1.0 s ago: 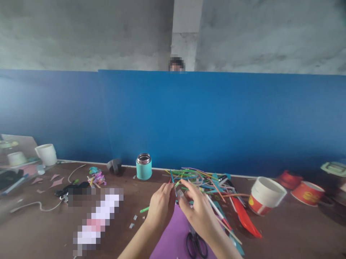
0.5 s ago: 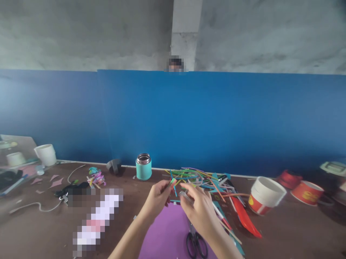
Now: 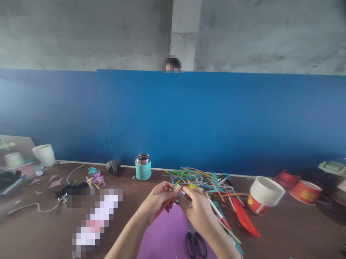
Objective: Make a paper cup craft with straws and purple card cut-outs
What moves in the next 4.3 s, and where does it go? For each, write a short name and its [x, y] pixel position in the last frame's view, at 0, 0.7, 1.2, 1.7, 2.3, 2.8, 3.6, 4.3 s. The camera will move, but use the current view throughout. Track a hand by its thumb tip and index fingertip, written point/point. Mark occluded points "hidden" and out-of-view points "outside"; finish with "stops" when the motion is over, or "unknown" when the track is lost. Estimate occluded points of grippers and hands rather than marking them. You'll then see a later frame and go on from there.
bundle of green, pink and orange straws: [175, 189] [166, 224] [163, 204] [160, 202] [155, 201] [157, 199] [160, 208] [160, 214]
small roll of clear tape: [183, 194] [182, 194] [179, 205] [175, 215] [174, 211] [176, 218] [161, 216] [161, 216]
black-handled scissors: [194, 238] [194, 238] [194, 238] [197, 232] [202, 224] [194, 220] [195, 215] [189, 221]
left hand: [178, 190]/[174, 191] [179, 191]/[177, 197] [178, 191]/[174, 200] [174, 200]/[175, 206] [171, 203]/[177, 204] [175, 206]/[179, 208] [176, 187]/[179, 190] [173, 182]/[177, 190]

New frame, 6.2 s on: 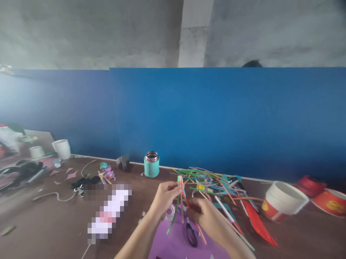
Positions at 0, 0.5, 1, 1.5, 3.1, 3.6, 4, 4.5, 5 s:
bundle of green, pink and orange straws: [183, 204] [188, 210] [201, 214] [205, 213] [178, 208] [173, 212] [189, 227] [194, 219] [188, 213]
red and white paper cup: [285, 196] [285, 196] [285, 196] [285, 196] [285, 195] [280, 174] [194, 203] [177, 193] [176, 191]
left hand: [186, 184]/[187, 190] [195, 197]/[191, 203] [196, 204]/[192, 199] [193, 189]/[195, 191] [185, 197]/[181, 189] [181, 201]/[180, 194] [189, 201]/[187, 190] [185, 188]/[179, 184] [180, 181]/[179, 182]
right hand: [187, 210]/[185, 214] [196, 201]/[186, 196] [196, 192]/[197, 199] [197, 189]/[196, 194] [298, 196]/[287, 193] [295, 180]/[289, 177] [200, 195]/[197, 194] [202, 221]/[193, 213] [194, 221]/[182, 201]

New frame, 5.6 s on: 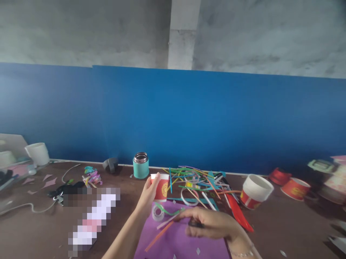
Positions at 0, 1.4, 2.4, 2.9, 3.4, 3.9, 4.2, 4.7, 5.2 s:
black-handled scissors: hidden [182, 209] [189, 204] [175, 220] [181, 207] [171, 222] [185, 213] [188, 228] [188, 228]
red and white paper cup: [160, 186] [161, 186] [167, 194] [154, 185] [160, 186] [159, 187] [148, 182] [162, 189] [162, 187]
thin wooden stick: [215, 216] [215, 216] [215, 216] [215, 216] [215, 216] [215, 216] [210, 209] [204, 200] [204, 197]
left hand: [160, 175]/[162, 176] [164, 178]/[160, 175] [169, 182]/[173, 186] [147, 175]/[152, 176] [156, 175]/[161, 177] [159, 176]/[160, 179] [151, 172]/[151, 175] [168, 180]/[166, 183] [166, 181]/[166, 178]

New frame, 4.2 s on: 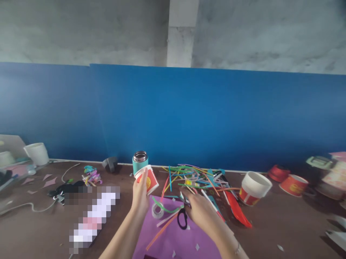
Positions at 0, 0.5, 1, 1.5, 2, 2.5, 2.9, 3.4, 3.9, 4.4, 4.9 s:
black-handled scissors: [184, 210] [186, 225] stops
red and white paper cup: [147, 180] [161, 187] [161, 185] [162, 185] [162, 185] [172, 191] [173, 190] [175, 189] [165, 184] [157, 179] [161, 181]
thin wooden stick: [209, 205] [203, 197] [202, 194] [202, 191] [202, 191] [192, 195] [187, 193] [170, 187] [217, 230] [181, 241] [178, 232]
left hand: [149, 170]/[150, 173] [167, 178]/[165, 181] [165, 179]/[164, 176] [165, 180]/[166, 176] [165, 180]/[166, 176] [178, 193]/[175, 180] [181, 196]/[176, 179] [184, 198]/[179, 184] [171, 185]/[164, 176] [153, 169]/[160, 169] [157, 171]/[165, 173]
right hand: [190, 207]/[179, 190] [209, 203]/[204, 202] [198, 193]/[192, 194] [199, 192]/[192, 191] [199, 192]/[191, 191] [191, 195]/[191, 199] [189, 197]/[187, 194] [192, 189]/[188, 177] [216, 229]/[195, 230] [165, 212]/[162, 228] [166, 212]/[168, 219]

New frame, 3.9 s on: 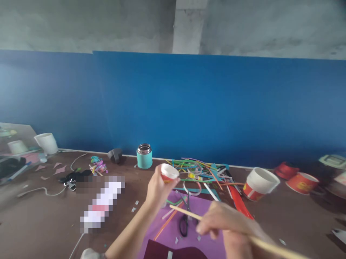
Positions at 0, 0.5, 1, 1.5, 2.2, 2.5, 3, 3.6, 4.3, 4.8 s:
bundle of green, pink and orange straws: [169, 214] [169, 214] [169, 214] [169, 214] [169, 214] [169, 214] [169, 214] [174, 210] [211, 169] [220, 170]
red and white paper cup: [169, 176] [161, 171] [166, 173] [173, 180] [189, 203] [188, 204] [173, 192] [164, 176] [175, 188] [181, 190]
thin wooden stick: [227, 227] [186, 233] [184, 225] [182, 208] [183, 233] [181, 233] [237, 182] [224, 212] stops
left hand: [176, 178]/[168, 169] [157, 161]/[164, 162] [161, 164]/[169, 166] [178, 174]/[176, 170] [198, 204]/[195, 192] [197, 206]/[194, 191] [179, 190]/[175, 186] [171, 172]/[167, 170] [178, 192]/[179, 176] [186, 201]/[187, 177]
right hand: [225, 225]/[202, 224] [169, 203]/[166, 218] [170, 203]/[172, 210] [190, 179]/[185, 179] [187, 184]/[189, 183] [186, 192]/[184, 193] [229, 167]/[224, 171] [183, 203]/[176, 201] [195, 174]/[197, 176] [194, 175]/[195, 177]

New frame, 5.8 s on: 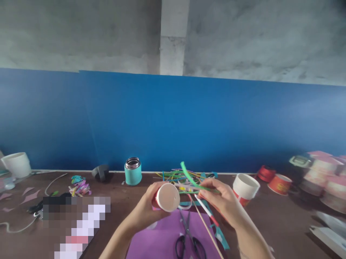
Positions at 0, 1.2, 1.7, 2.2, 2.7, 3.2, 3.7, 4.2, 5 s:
bundle of green, pink and orange straws: [194, 185] [184, 206] [184, 208] [183, 208] [179, 208] [182, 199] [181, 200] hidden hidden
red and white paper cup: [166, 197] [172, 208] [171, 207] [171, 207] [170, 206] [175, 207] [174, 209] [175, 212] [174, 216]
left hand: [169, 214]/[170, 186] [180, 232]/[180, 194] [178, 230]/[177, 191] [178, 229]/[177, 192] [177, 228]/[178, 194] [180, 229]/[179, 198] [180, 230]/[179, 200] [183, 233]/[185, 200] [181, 238]/[186, 208]
right hand: [199, 190]/[199, 189] [188, 212]/[182, 212] [186, 212]/[181, 213] [184, 212]/[178, 213] [182, 213]/[174, 211] [180, 206]/[174, 195] [185, 206]/[178, 207] [184, 214]/[179, 225] [181, 215]/[184, 228]

